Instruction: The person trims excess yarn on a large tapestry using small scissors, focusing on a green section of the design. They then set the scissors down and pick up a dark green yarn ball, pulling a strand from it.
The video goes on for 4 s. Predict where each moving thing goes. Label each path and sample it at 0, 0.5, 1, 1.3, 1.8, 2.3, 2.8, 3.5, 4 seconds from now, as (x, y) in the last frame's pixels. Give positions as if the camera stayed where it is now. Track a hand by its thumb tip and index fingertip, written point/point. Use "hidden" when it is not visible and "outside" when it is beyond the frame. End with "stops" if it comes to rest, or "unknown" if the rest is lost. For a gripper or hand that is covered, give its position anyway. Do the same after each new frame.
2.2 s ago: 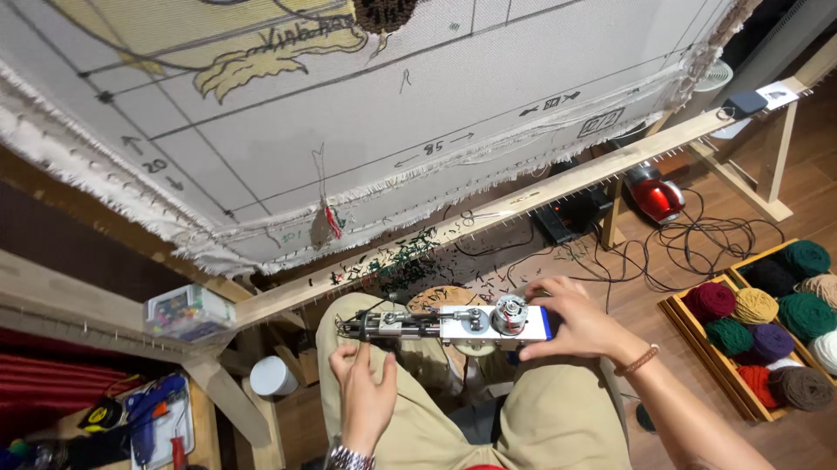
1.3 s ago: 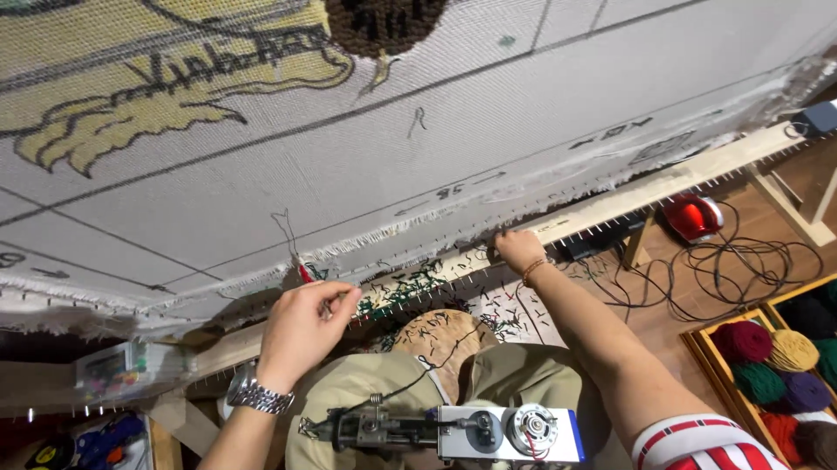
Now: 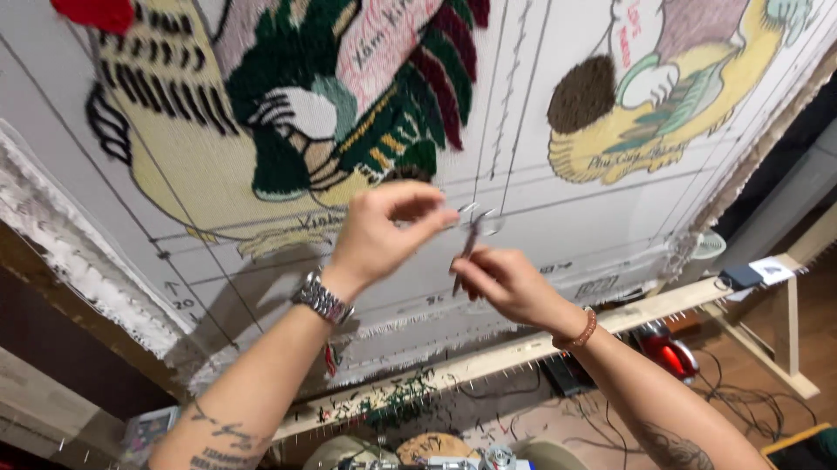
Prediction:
small silver scissors: (471, 242) (498, 112) (485, 115) (499, 120) (508, 121) (510, 118) (501, 118) (487, 129) (487, 132)
left hand: (455, 216)/(448, 201) (408, 116)/(407, 50) (396, 118)/(396, 79) (402, 112)/(391, 108) (404, 98)/(397, 101) (403, 103)/(398, 103) (409, 115)/(397, 98) (398, 111)/(390, 117) (397, 128)/(387, 89)
right hand: (453, 266)/(467, 295) (455, 97)/(447, 88) (446, 101)/(432, 101) (463, 107)/(448, 112) (473, 109)/(457, 114) (473, 107)/(457, 112) (466, 108)/(451, 113) (452, 116)/(440, 118) (453, 119)/(443, 121)

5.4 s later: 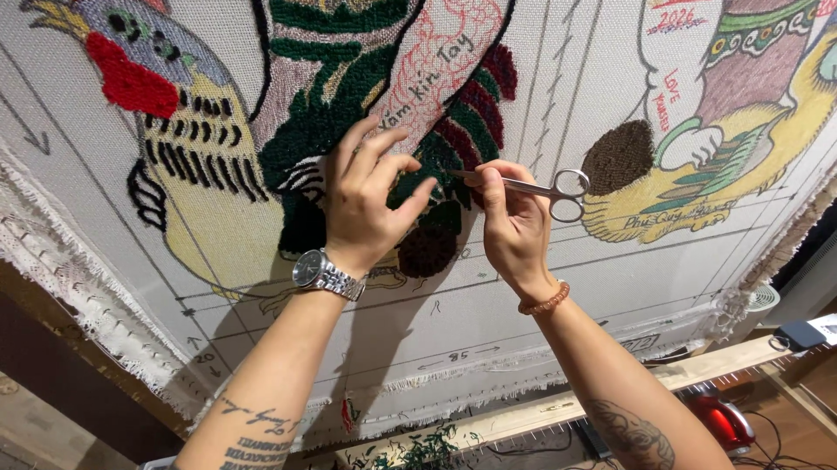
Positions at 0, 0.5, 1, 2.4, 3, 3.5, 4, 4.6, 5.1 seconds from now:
small silver scissors: (527, 187) (529, 187) (528, 179) (539, 173) (545, 172) (541, 171) (530, 175) (497, 168) (503, 169)
left hand: (436, 176)/(415, 170) (415, 162)/(410, 165) (420, 166)/(413, 169) (416, 149)/(407, 147) (441, 136)/(432, 135) (445, 147)/(440, 140) (425, 154)/(431, 133) (429, 157)/(427, 123) (422, 160)/(428, 125)
right hand: (485, 171)/(471, 171) (487, 171)/(473, 171) (487, 164)/(473, 165) (499, 152)/(484, 158) (504, 153)/(489, 158) (500, 152)/(486, 157) (480, 154)/(471, 148) (462, 145)/(455, 136) (465, 147)/(459, 139)

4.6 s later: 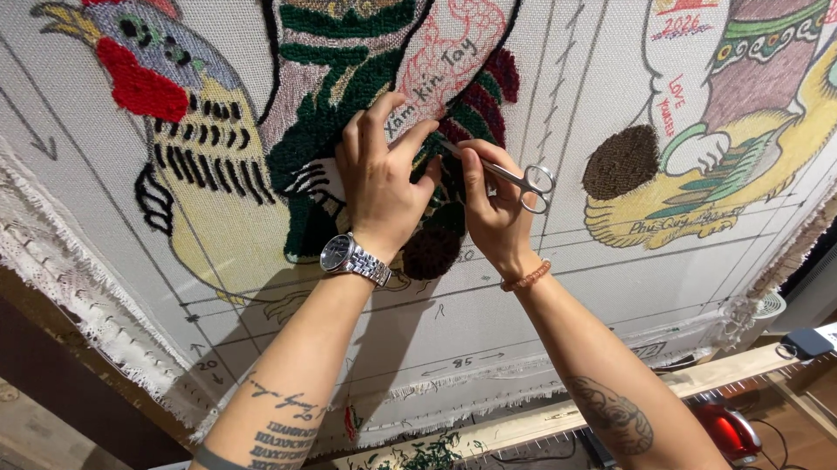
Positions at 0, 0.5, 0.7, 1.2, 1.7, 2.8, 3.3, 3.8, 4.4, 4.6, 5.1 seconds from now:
small silver scissors: (505, 174) (511, 175) (505, 172) (497, 171) (519, 167) (539, 164) (541, 164) (541, 163) (547, 163) (533, 162) (534, 160)
left hand: (436, 162)/(434, 128) (428, 165)/(435, 130) (431, 165)/(434, 128) (417, 175)/(433, 129) (438, 160)/(429, 138) (436, 152)/(429, 146) (419, 166)/(415, 168) (443, 154)/(435, 141) (439, 157)/(429, 153) (443, 153)/(434, 144) (444, 153)/(439, 143)
right hand: (470, 150)/(462, 141) (473, 152)/(466, 144) (467, 151)/(461, 143) (455, 150)/(453, 141) (480, 149)/(467, 147) (497, 142)/(481, 144) (505, 143)/(489, 146) (500, 145)/(485, 147) (508, 143)/(492, 145) (489, 142)/(479, 142) (490, 141)/(478, 141)

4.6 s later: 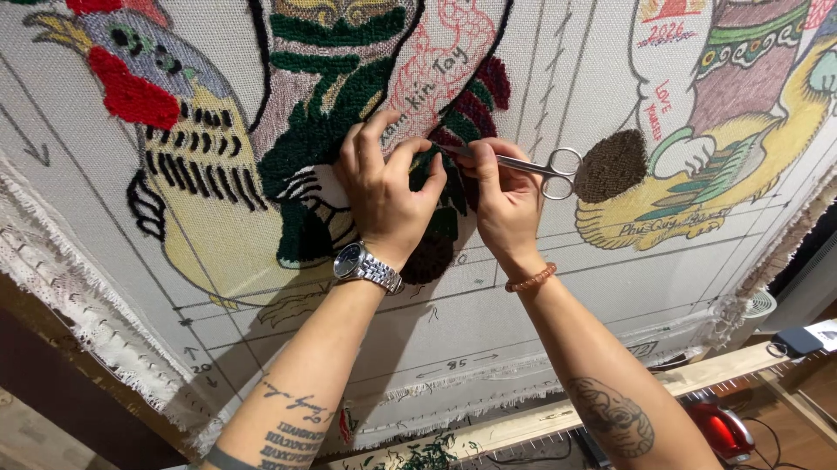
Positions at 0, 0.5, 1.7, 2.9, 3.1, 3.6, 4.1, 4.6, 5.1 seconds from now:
small silver scissors: (521, 164) (522, 163) (527, 179) (513, 205) (508, 210) (516, 214) (516, 217) (459, 232) (438, 230)
left hand: (433, 157)/(424, 148) (434, 156)/(428, 146) (407, 169)/(407, 155) (405, 194)/(406, 173) (420, 214)/(413, 174) (390, 186)/(389, 185) (367, 197)/(379, 183) (384, 216)/(382, 171) (381, 216)/(380, 174)
right hand: (477, 145)/(468, 145) (478, 145)/(466, 144) (485, 160)/(474, 164) (467, 187)/(457, 187) (469, 193)/(456, 192) (477, 196)/(463, 198) (479, 201)/(463, 206) (420, 214)/(413, 203) (399, 211)/(396, 204)

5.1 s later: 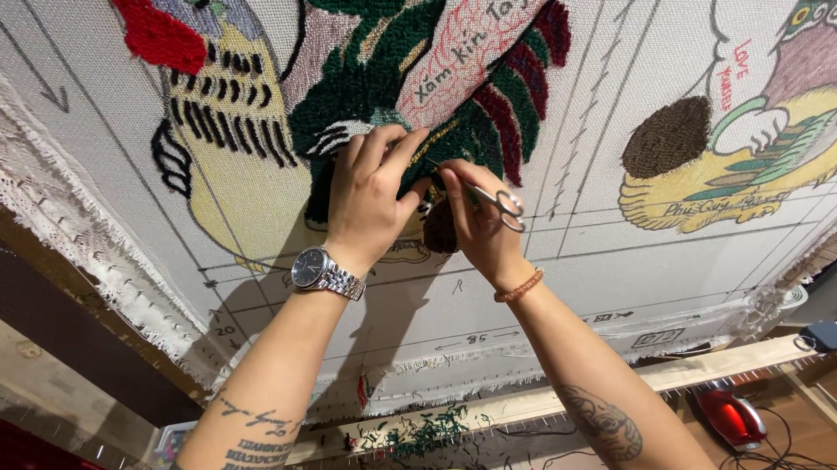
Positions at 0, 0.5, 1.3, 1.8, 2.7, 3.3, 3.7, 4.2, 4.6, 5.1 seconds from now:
small silver scissors: (487, 197) (496, 192) (493, 194) (497, 195) (489, 189) (488, 188) (519, 189) (518, 182) (513, 181) (536, 179)
left hand: (420, 180)/(424, 133) (418, 175)/(422, 131) (415, 174)/(424, 130) (414, 176)/(422, 131) (410, 181)/(420, 132) (412, 180)/(421, 133) (432, 168)/(426, 137) (434, 165)/(426, 146) (432, 170)/(426, 146) (446, 150)/(435, 147)
right hand: (445, 174)/(442, 166) (453, 169)/(446, 163) (447, 171)/(443, 163) (453, 171)/(449, 163) (448, 166)/(440, 162) (446, 166)/(443, 161) (482, 165)/(473, 158) (478, 157)/(472, 149) (474, 154)/(467, 147) (495, 155)/(484, 154)

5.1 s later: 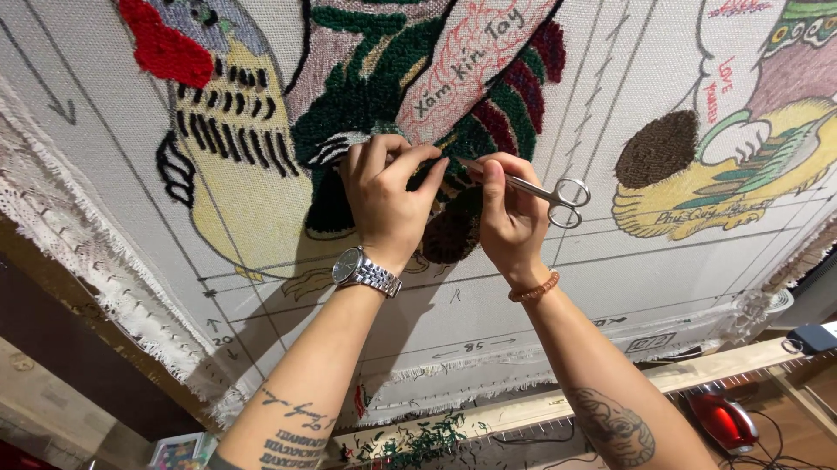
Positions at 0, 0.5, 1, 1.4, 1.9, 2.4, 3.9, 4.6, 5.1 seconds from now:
small silver scissors: (530, 188) (543, 187) (521, 187) (536, 183) (546, 182) (557, 183) (554, 189) (555, 193) (542, 197)
left hand: (442, 160)/(432, 157) (423, 169)/(421, 171) (446, 170)/(437, 146) (445, 156)/(437, 153) (451, 161)/(439, 156) (450, 145)/(444, 142) (437, 173)/(431, 162) (427, 176)/(423, 176) (434, 172)/(425, 173)
right hand: (490, 165)/(480, 164) (501, 162)/(489, 162) (478, 162)/(471, 156) (496, 160)/(486, 158) (507, 157)/(496, 157) (516, 158)/(505, 156) (512, 162)/(500, 160) (512, 168)/(500, 165) (499, 172)/(487, 169)

